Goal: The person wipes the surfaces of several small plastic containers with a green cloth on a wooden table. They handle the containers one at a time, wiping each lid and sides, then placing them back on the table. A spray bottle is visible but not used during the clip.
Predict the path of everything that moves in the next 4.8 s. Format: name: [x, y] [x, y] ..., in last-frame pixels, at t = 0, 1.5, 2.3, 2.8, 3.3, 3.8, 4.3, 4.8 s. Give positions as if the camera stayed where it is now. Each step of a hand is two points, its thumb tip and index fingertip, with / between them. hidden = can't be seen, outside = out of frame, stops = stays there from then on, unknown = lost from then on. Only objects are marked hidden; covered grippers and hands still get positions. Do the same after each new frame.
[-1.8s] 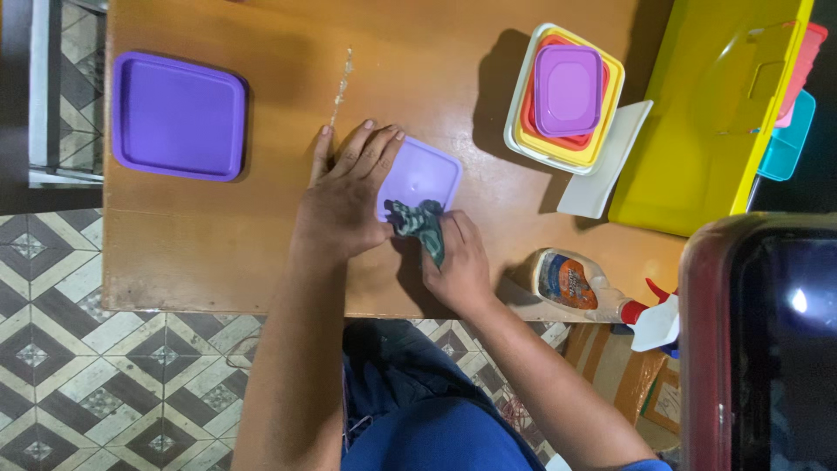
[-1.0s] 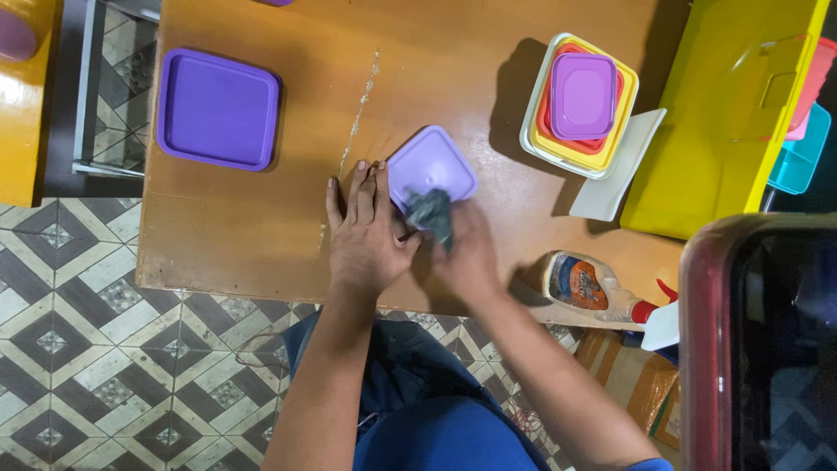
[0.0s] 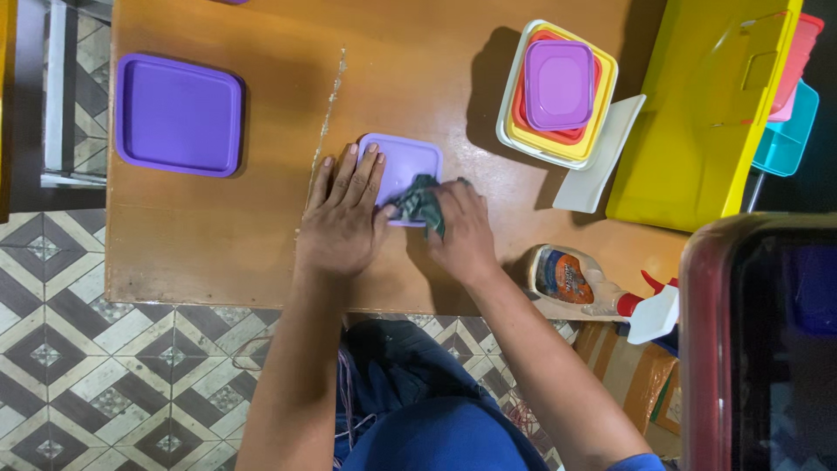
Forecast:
green cloth: [420, 204] [390, 232] [380, 172] [380, 227] [398, 166] [362, 172] [386, 142] [400, 158]
left hand: [392, 206]/[376, 156] [379, 249]/[349, 173] [383, 232]/[336, 171] [385, 243]/[337, 171] [388, 239]/[333, 169] [383, 230]/[333, 170] [396, 239]/[334, 164] [393, 238]/[332, 165]
right hand: [435, 225]/[432, 189] [404, 259]/[404, 224] [383, 199]/[396, 163] [401, 250]/[391, 222] [403, 195]/[413, 169] [376, 206]/[368, 166] [391, 158]/[404, 127] [405, 180]/[417, 139]

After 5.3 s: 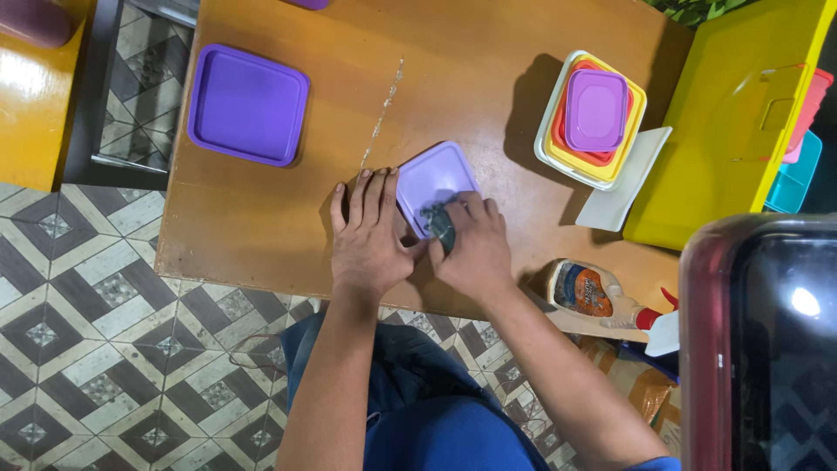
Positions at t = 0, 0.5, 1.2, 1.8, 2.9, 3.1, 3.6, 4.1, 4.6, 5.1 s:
small light purple lid: [437, 190] [440, 191] [432, 187] [439, 184] [442, 199] [440, 197] [428, 161] [431, 199] stops
green cloth: [441, 224] [449, 220] [439, 153] [410, 203] [480, 243] [486, 244] [482, 243] [489, 242] [503, 236] [459, 197]
left hand: [428, 240]/[389, 168] [428, 244]/[391, 168] [429, 241]/[387, 165] [415, 230]/[385, 164] [435, 249]/[411, 189] [434, 255]/[409, 194] [414, 190]/[394, 197] [410, 184]/[384, 193] [410, 247]/[403, 154] [410, 252]/[404, 152]
right hand: [440, 241]/[446, 209] [457, 233]/[450, 214] [442, 169]/[446, 145] [423, 222]/[416, 203] [461, 263]/[488, 237] [469, 260]/[493, 235] [474, 260]/[495, 237] [480, 263]/[502, 237] [498, 251]/[520, 230] [458, 219]/[474, 185]

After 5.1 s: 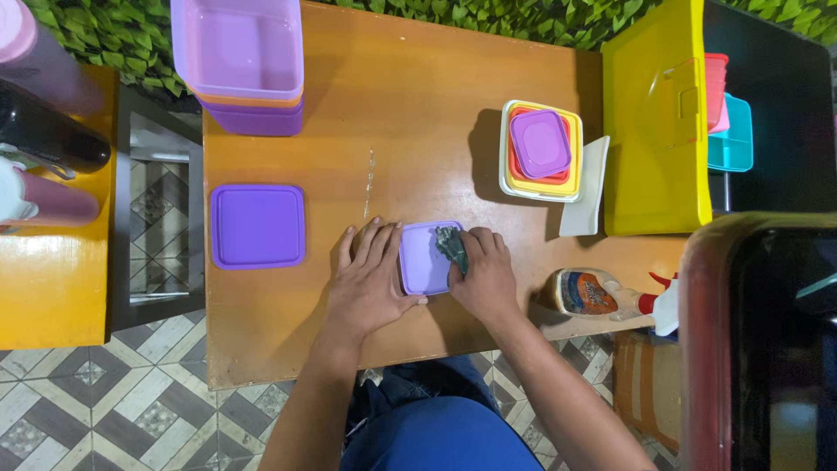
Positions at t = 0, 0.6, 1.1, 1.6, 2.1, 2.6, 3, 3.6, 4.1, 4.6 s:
green cloth: [452, 246] [413, 271] [428, 299] [440, 302] [483, 269] [506, 269] stops
spray bottle: [607, 294] [607, 294] [607, 294] [607, 294] [607, 294] [607, 294] [607, 294] [615, 299] [583, 360] [497, 371]
left hand: [425, 306]/[397, 224] [405, 285]/[397, 227] [412, 288]/[398, 226] [407, 262]/[404, 227] stops
right hand: [457, 265]/[462, 233] [426, 298]/[412, 258] [451, 321]/[421, 291] [445, 315]/[440, 290] [485, 272]/[500, 248] [504, 292]/[536, 261] [588, 339]/[609, 331] [626, 282]/[650, 260] [577, 337]/[593, 301] [476, 339]/[473, 318]

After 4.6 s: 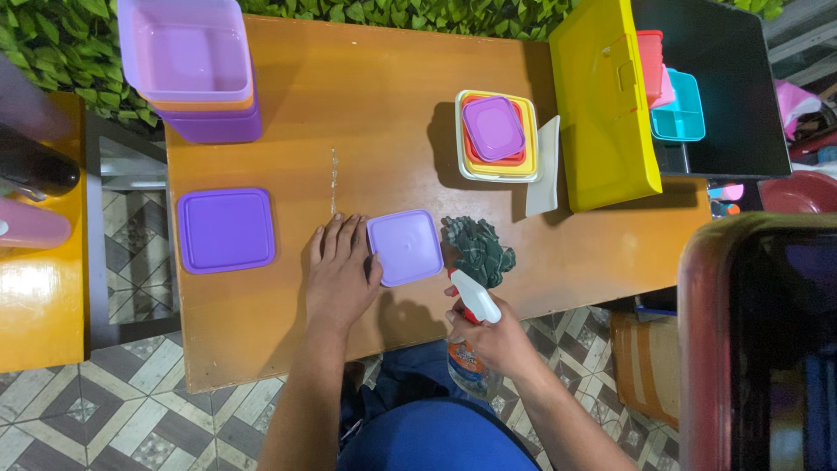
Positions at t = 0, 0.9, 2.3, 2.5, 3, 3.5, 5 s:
green cloth: [477, 250] [477, 250] [395, 243] [429, 252] [423, 206] [379, 235] [405, 261]
spray bottle: [471, 343] [589, 278] stops
left hand: [377, 258]/[360, 218] [376, 264]/[356, 227] [409, 261]/[378, 221] [438, 272]/[423, 215] [405, 216]/[406, 193] [388, 232]/[380, 232] [380, 263]/[372, 212]
right hand: [449, 316]/[446, 297] [607, 261]/[635, 245] [460, 279]/[470, 248] [429, 278]/[437, 240] [425, 273]/[432, 241] [438, 283]/[443, 247] [408, 278]/[397, 248]

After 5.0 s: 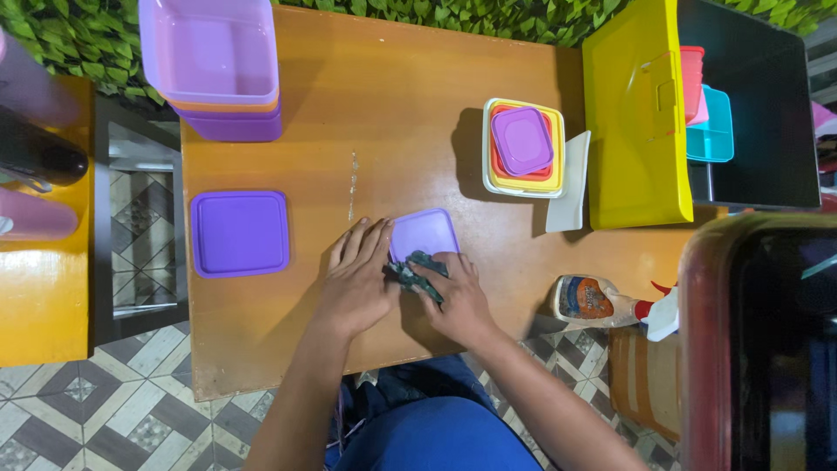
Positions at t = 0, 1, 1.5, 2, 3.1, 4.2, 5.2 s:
green cloth: [417, 275] [449, 254] [437, 222] [397, 235] [456, 249] [401, 231] [453, 249]
left hand: [391, 277]/[386, 222] [408, 267]/[388, 220] [406, 268]/[387, 222] [398, 271]/[376, 216] [414, 289]/[394, 220] [415, 287]/[377, 222] [425, 288]/[379, 221]
right hand: [419, 294]/[411, 262] [453, 270]/[457, 241] [441, 235]/[446, 210] [401, 262]/[398, 230] [457, 268]/[455, 241] [418, 253]/[414, 225] [459, 266]/[461, 245]

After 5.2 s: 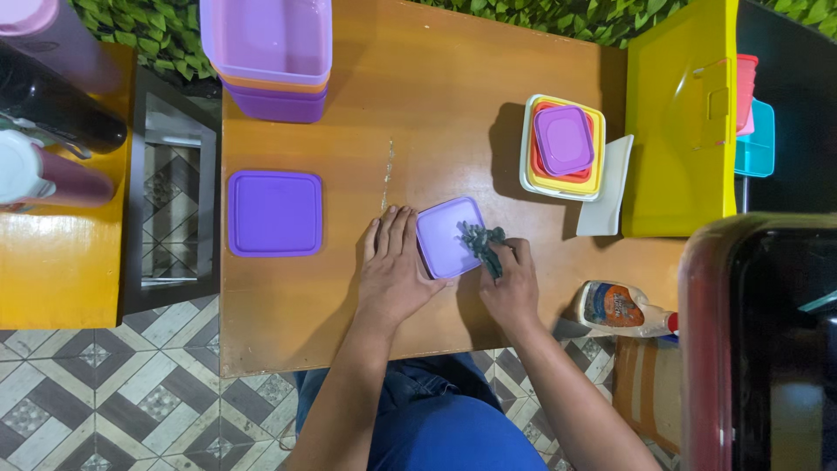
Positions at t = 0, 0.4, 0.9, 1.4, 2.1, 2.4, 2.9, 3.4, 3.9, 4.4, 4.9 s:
small light purple lid: [452, 238] [452, 237] [451, 237] [450, 235] [449, 237] [447, 237] [448, 240] [445, 238] [437, 220] [467, 233] [472, 248]
green cloth: [481, 245] [480, 246] [484, 243] [481, 225] [466, 226] [468, 219] [468, 197] [450, 200] [509, 269] [518, 265] [526, 262]
left hand: [450, 281]/[409, 210] [447, 285]/[408, 212] [453, 286]/[408, 208] [445, 285]/[407, 212] [449, 286]/[406, 214] [446, 290]/[406, 213] [448, 294]/[408, 213] [446, 290]/[404, 214] [431, 262]/[405, 208] [439, 277]/[480, 260] [452, 291]/[493, 280]
right hand: [485, 262]/[490, 241] [480, 266]/[482, 243] [489, 262]/[493, 242] [479, 244]/[480, 227] [462, 253]/[466, 225] [466, 239]/[468, 219] [467, 222]/[469, 202] [454, 220]/[458, 200] [507, 271]/[512, 261] [518, 267]/[523, 258] [527, 263]/[527, 256]

